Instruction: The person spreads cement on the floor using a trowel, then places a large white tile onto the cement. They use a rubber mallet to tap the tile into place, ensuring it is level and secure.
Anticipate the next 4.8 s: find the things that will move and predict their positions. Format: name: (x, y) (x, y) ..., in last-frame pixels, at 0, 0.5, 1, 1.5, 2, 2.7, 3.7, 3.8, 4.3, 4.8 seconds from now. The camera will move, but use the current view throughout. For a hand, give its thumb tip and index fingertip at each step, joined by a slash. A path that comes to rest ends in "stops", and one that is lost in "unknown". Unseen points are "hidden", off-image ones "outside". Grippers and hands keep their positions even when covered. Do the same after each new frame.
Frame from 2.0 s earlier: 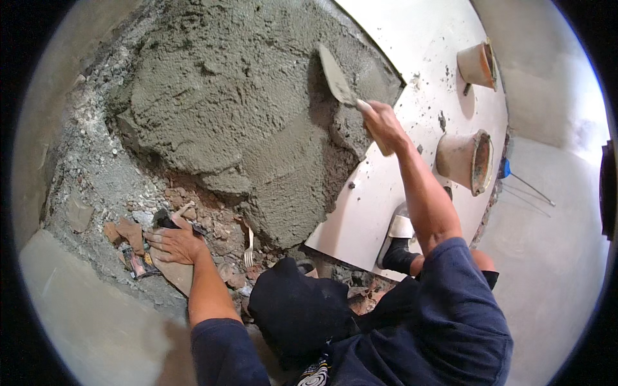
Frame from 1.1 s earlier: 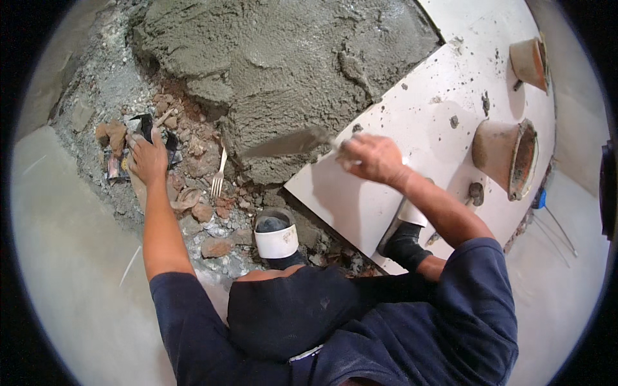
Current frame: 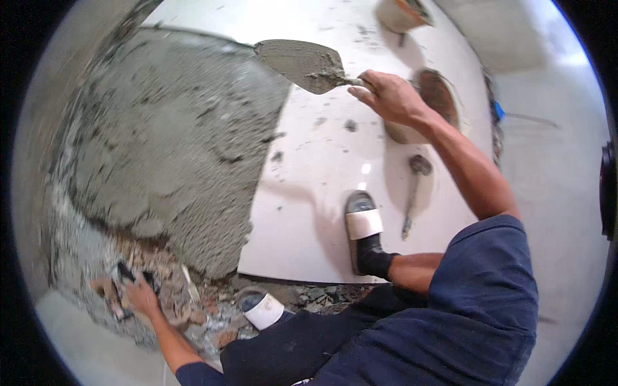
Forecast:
mason's trowel with wooden handle: (315, 69) (444, 115) (422, 117) (428, 108) (404, 90) (243, 162) (141, 172) (140, 163) (94, 173) (91, 179)
left hand: (139, 275)/(125, 282) (137, 290)/(123, 299) (150, 300)/(141, 313) (155, 299)/(144, 311) (153, 298)/(141, 309) (154, 299)/(144, 310) (154, 297)/(145, 307) (153, 297)/(145, 307) (142, 282)/(127, 296) (145, 281)/(132, 293)
right hand: (355, 91)/(366, 88) (453, 125)/(456, 126) (426, 121)/(433, 125) (446, 123)/(446, 135) (437, 109)/(433, 111) (266, 177)/(276, 183) (165, 167)/(175, 153) (166, 158)/(178, 148) (106, 166)/(106, 149) (101, 180)/(115, 170)

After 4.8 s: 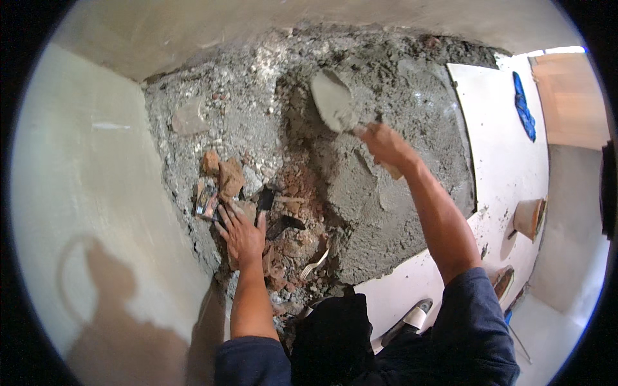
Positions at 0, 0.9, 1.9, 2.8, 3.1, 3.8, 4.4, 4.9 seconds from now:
mason's trowel with wooden handle: (339, 110) (344, 143) (380, 116) (491, 259) (506, 297) (484, 299) (488, 300) (492, 247)
left hand: (261, 214)/(228, 202) (257, 217)/(226, 205) (255, 214)/(224, 202) (240, 203)/(208, 194) (239, 212)/(211, 201) (236, 259)/(206, 251) (261, 225)/(230, 215) (231, 217)/(204, 209)
right hand: (357, 132)/(363, 137) (368, 164)/(372, 167) (402, 141)/(408, 139) (491, 288)/(493, 288) (503, 311)/(503, 316) (484, 308)/(485, 312) (489, 313)/(483, 318) (502, 260)/(500, 267)

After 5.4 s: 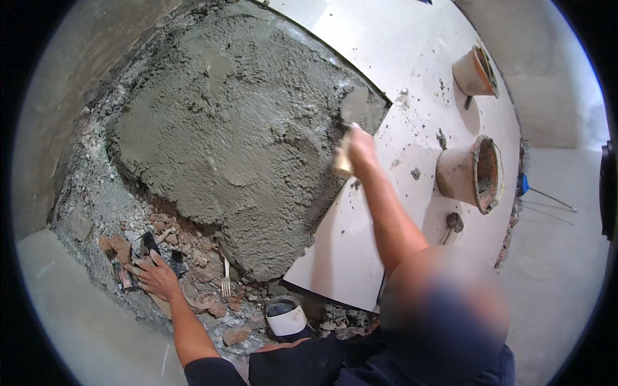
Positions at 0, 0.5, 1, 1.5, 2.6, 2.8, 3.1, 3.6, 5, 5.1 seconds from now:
mason's trowel with wooden handle: (353, 116) (360, 101) (309, 76) (278, 52) (275, 68) (285, 135) (490, 151) (484, 194) stops
left hand: (151, 253)/(132, 261) (155, 254)/(137, 264) (158, 256)/(141, 265) (160, 256)/(142, 264) (162, 256)/(145, 263) (159, 255)/(142, 262) (156, 254)/(142, 263) (180, 293)/(160, 283) unknown
right hand: (354, 124)/(346, 134) (365, 120)/(371, 126) (301, 84)/(302, 92) (295, 65)/(305, 64) (276, 78)/(285, 91) (304, 142)/(317, 152) (504, 189)/(504, 182) (482, 277)/(477, 272) outside outside

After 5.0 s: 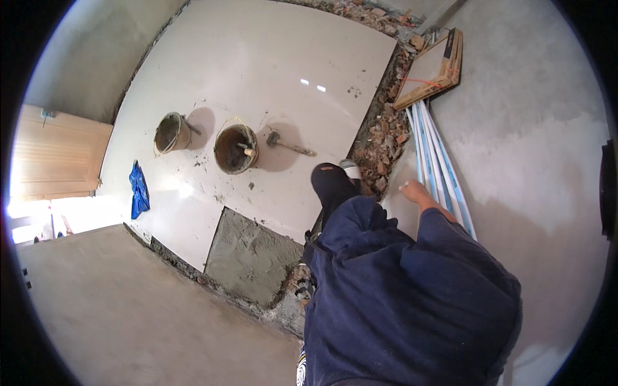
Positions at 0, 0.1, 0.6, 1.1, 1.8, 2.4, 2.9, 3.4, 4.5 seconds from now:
cardboard tile box: (442, 75) (442, 75) (442, 75) (442, 75) (455, 56) (464, 69) stops
left hand: (296, 336)/(300, 339) (295, 324)/(299, 328) (303, 202)/(302, 213) (309, 117)/(303, 124) (458, 89)/(453, 84) (445, 88)/(441, 83) (441, 103)/(436, 103) (448, 86)/(446, 82) (445, 79)/(439, 73)
right hand: (400, 188)/(406, 188) (404, 176)/(409, 176) (439, 116)/(440, 121) (448, 85)/(453, 90) (449, 51)/(461, 53) (452, 64)/(455, 64) (448, 59)/(451, 61) stops

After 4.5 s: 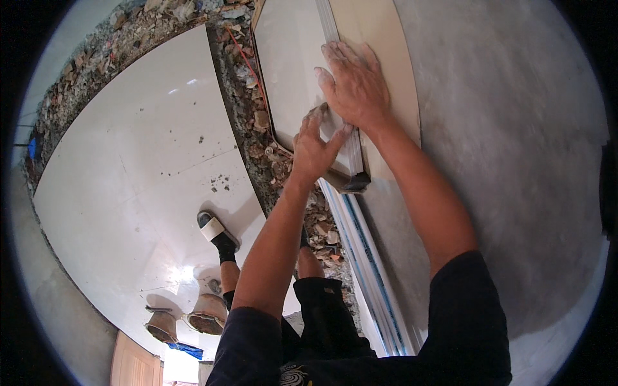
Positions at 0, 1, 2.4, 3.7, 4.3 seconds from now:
large white tile: (295, 72) (289, 36) (292, 62) (286, 58) (277, 26)
cardboard tile box: (386, 68) (359, 28) (377, 62) (345, 80) (330, 14)
left hand: (347, 129)/(323, 104) (333, 140)/(312, 104) (326, 146)/(324, 131) (330, 129)/(324, 114) (334, 133)/(327, 114)
right hand: (322, 71)/(329, 46) (324, 75)/(329, 51) (323, 75)/(326, 51) (341, 203)/(352, 187) (291, 47)/(319, 28)

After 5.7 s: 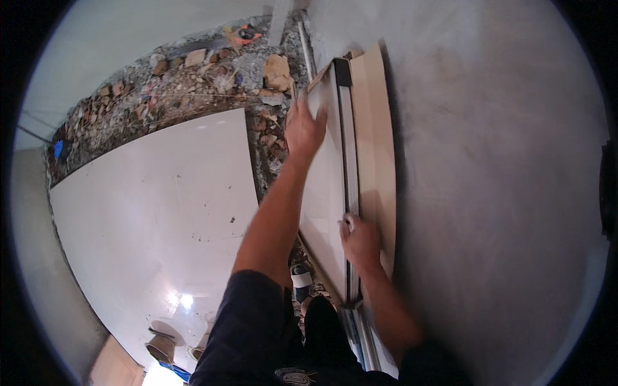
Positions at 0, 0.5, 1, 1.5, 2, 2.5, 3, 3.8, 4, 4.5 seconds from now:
large white tile: (324, 183) (318, 160) (322, 185) (320, 188) (310, 215) (305, 311) (245, 384) outside outside outside
cardboard tile box: (373, 164) (375, 148) (362, 170) (362, 170) (362, 170) (362, 170) (362, 170) hidden hidden hidden
left hand: (322, 112)/(306, 95) (308, 81)/(286, 75) (331, 271)/(333, 278) (330, 270)/(335, 284) (331, 301)/(346, 308) (328, 335)/(349, 333) outside/(311, 369) outside outside outside
right hand: (340, 223)/(345, 219) (338, 229)/(343, 227) (333, 203)/(346, 200) (334, 194)/(346, 193) (335, 229)/(349, 222) (341, 318)/(353, 290) outside outside outside outside

